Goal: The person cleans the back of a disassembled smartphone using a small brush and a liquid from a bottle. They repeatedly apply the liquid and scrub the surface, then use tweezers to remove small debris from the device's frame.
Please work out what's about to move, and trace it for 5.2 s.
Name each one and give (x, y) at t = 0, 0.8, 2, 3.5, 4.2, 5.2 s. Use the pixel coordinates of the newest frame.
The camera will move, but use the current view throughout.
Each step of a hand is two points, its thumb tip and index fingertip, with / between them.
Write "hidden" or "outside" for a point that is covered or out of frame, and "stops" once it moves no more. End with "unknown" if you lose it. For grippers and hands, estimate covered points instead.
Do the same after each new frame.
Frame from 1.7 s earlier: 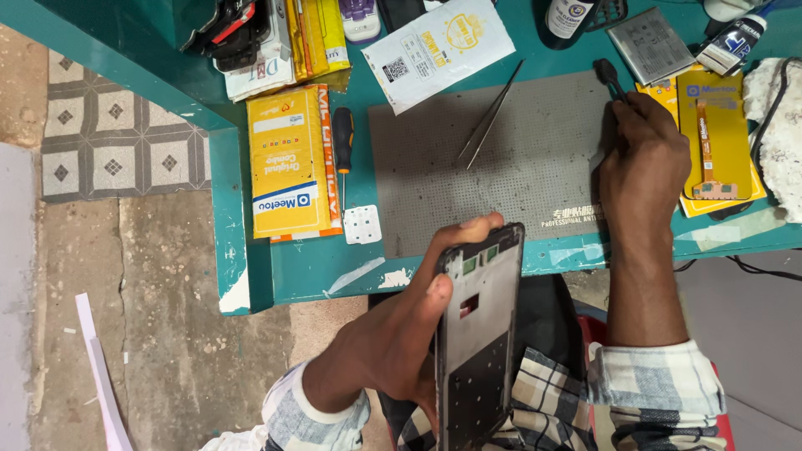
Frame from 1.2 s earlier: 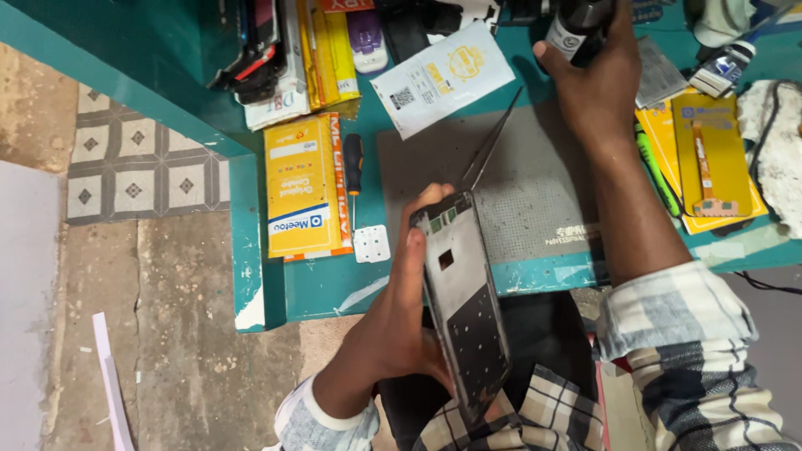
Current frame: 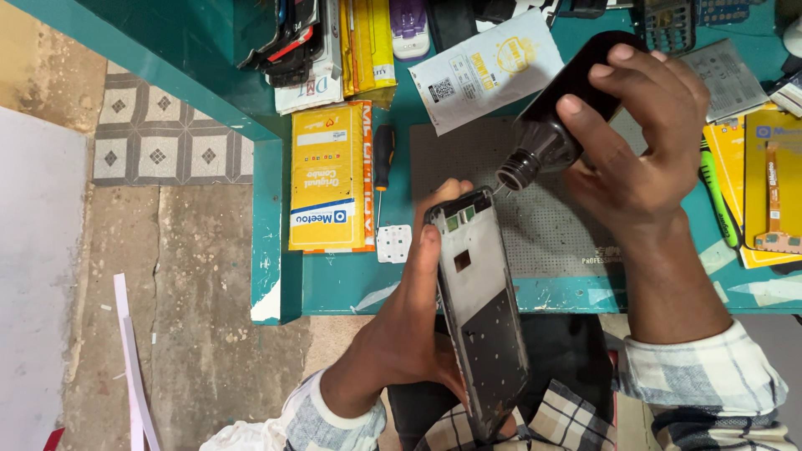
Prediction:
disassembled smartphone frame: (477, 307) (462, 300) (429, 272) (371, 236) (355, 223) (453, 222)
dark brown bottle: (573, 109) (559, 126) (551, 144) (533, 164) (534, 167) (619, 54)
left hand: (502, 415)/(422, 230) (492, 400)/(395, 219) (487, 378)/(349, 206) (426, 243)/(267, 188) (394, 215)/(247, 182) (472, 303)/(421, 152)
right hand: (559, 123)/(564, 104) (526, 148)/(542, 127) (525, 167)/(525, 171) (508, 196)/(506, 201) (515, 197)/(510, 201) (609, 58)/(647, 40)

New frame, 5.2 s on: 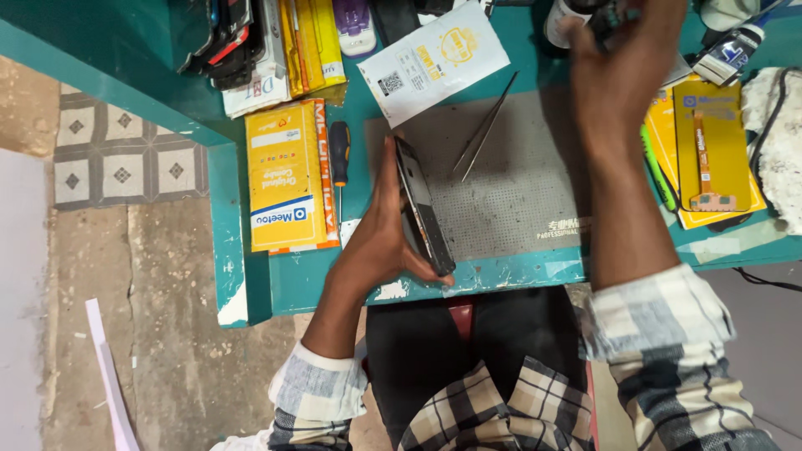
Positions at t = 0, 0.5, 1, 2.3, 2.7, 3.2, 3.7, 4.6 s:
disassembled smartphone frame: (424, 209) (421, 212) (431, 230) (427, 232) (427, 233) (432, 225) (429, 217) (431, 199)
dark brown bottle: (570, 23) (556, 53) (556, 53) hidden hidden hidden hidden hidden
metal tweezers: (486, 127) (496, 116) (498, 109) (482, 129) (480, 124) (471, 114) (467, 128) (479, 111)
left hand: (451, 288)/(384, 142) (439, 293)/(389, 147) (435, 316)/(407, 166) (435, 319)/(401, 167) (438, 319)/(397, 169) (442, 308)/(408, 156) (442, 300)/(404, 149) (443, 284)/(405, 130)
right hand: (559, 27)/(594, 5) (486, 113)/(496, 134) (472, 145)/(486, 113) (441, 162)/(458, 144) (442, 161)/(457, 144) (437, 161)/(450, 141) (437, 176)/(446, 152) (438, 161)/(452, 139)

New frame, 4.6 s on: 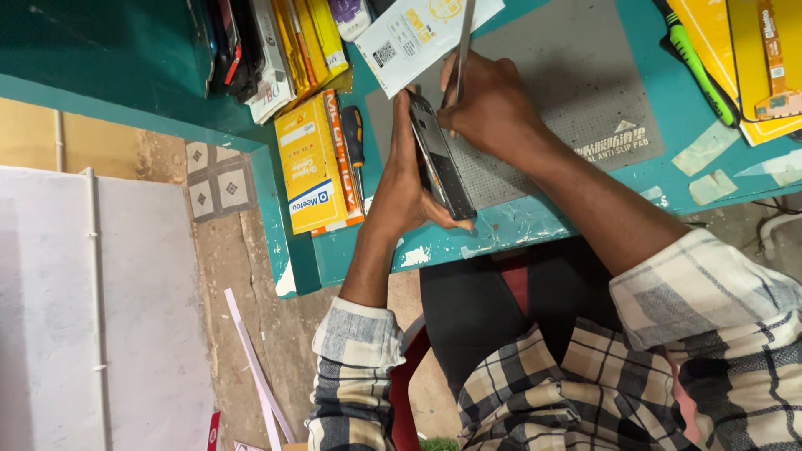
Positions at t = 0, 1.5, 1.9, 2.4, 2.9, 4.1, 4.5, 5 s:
disassembled smartphone frame: (440, 157) (440, 152) (438, 151) (440, 151) (437, 149) (431, 149) (426, 146) (420, 136)
metal tweezers: (462, 53) (469, 56) (471, 56) (472, 69) (475, 87) (485, 139) (498, 130) (499, 123)
left hand: (471, 240)/(398, 94) (468, 237)/(398, 91) (471, 235)/(396, 91) (471, 232)/(397, 90) (470, 228)/(395, 88) (465, 229)/(394, 88) (460, 228)/(384, 83) (454, 218)/(376, 78)
right hand: (443, 116)/(451, 89) (443, 113)/(453, 91) (443, 112)/(453, 90) (448, 124)/(457, 102) (454, 140)/(461, 121) (471, 190)/(475, 171) (471, 181)/(480, 165) (463, 170)/(475, 156)

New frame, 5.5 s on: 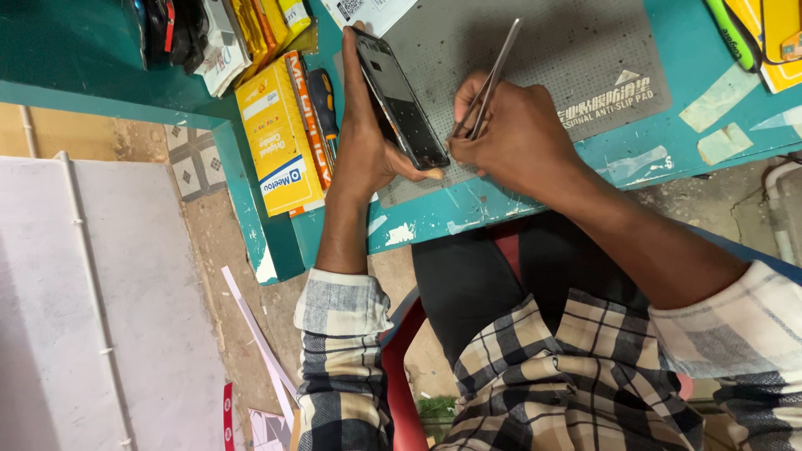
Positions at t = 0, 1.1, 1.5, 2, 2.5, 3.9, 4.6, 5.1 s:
metal tweezers: (489, 81) (471, 78) (473, 73) (489, 83) (487, 84) (481, 70) (474, 62) (463, 38)
right hand: (450, 141)/(463, 125) (450, 148)/(456, 121) (455, 156)/(458, 128) (456, 150)/(465, 132) (453, 151)/(463, 132) (443, 133)/(453, 117) (442, 131)/(450, 109) (430, 108)/(439, 89)

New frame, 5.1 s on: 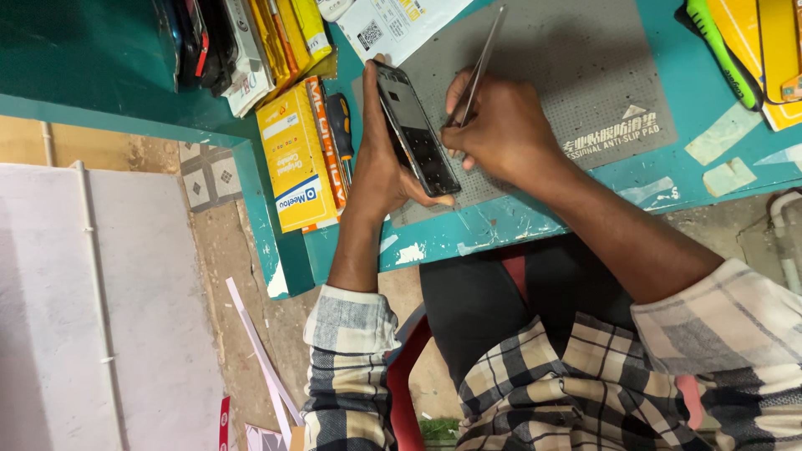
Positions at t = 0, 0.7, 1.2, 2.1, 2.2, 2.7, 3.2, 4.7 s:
disassembled smartphone frame: (415, 129) (417, 130) (422, 133) (424, 135) (422, 133) (413, 135) (384, 183) (341, 187)
metal tweezers: (479, 69) (452, 41) (438, 18) (439, 20) (438, 20) (452, 12) outside (457, 44)
left hand: (459, 214)/(367, 69) (461, 210)/(368, 69) (462, 215)/(372, 72) (463, 219)/(373, 76) (463, 220)/(374, 73) (445, 220)/(360, 76) (372, 140)/(356, 92) (299, 96)/(346, 82)
right hand: (446, 133)/(454, 115) (423, 92)/(437, 74) (412, 64)/(423, 45) (412, 66)/(423, 42) (412, 66)/(424, 43) (420, 53)/(432, 30) (462, 61)/(479, 25) outside

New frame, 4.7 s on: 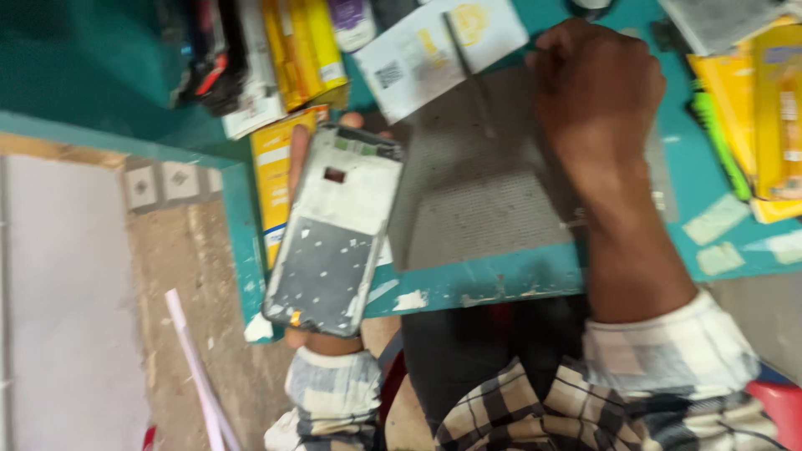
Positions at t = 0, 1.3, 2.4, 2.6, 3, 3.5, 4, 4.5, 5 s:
disassembled smartphone frame: (335, 231) (360, 279) (396, 285) (384, 272) (384, 265) (410, 266) (394, 260) (416, 268) (393, 249)
green and black brush: (709, 119) (546, 206) (542, 230) (554, 337) (530, 335) (494, 250) (541, 308) (489, 220) (608, 305)
left hand: (291, 128)/(348, 121) (349, 360)/(353, 168) (387, 392)/(355, 205) (411, 377)/(320, 219) (446, 366)/(311, 230) (460, 364)/(367, 232) (456, 350)/(329, 227) (461, 363)/(371, 233) (460, 344)/(323, 221)
right hand: (544, 47)/(542, 43) (509, 217)/(482, 203) (502, 244)/(490, 237) (525, 327)/(514, 311) (492, 318)/(495, 307) (457, 238)/(454, 227) (511, 291)/(510, 281) (462, 221)/(459, 207) (590, 306)/(582, 294)

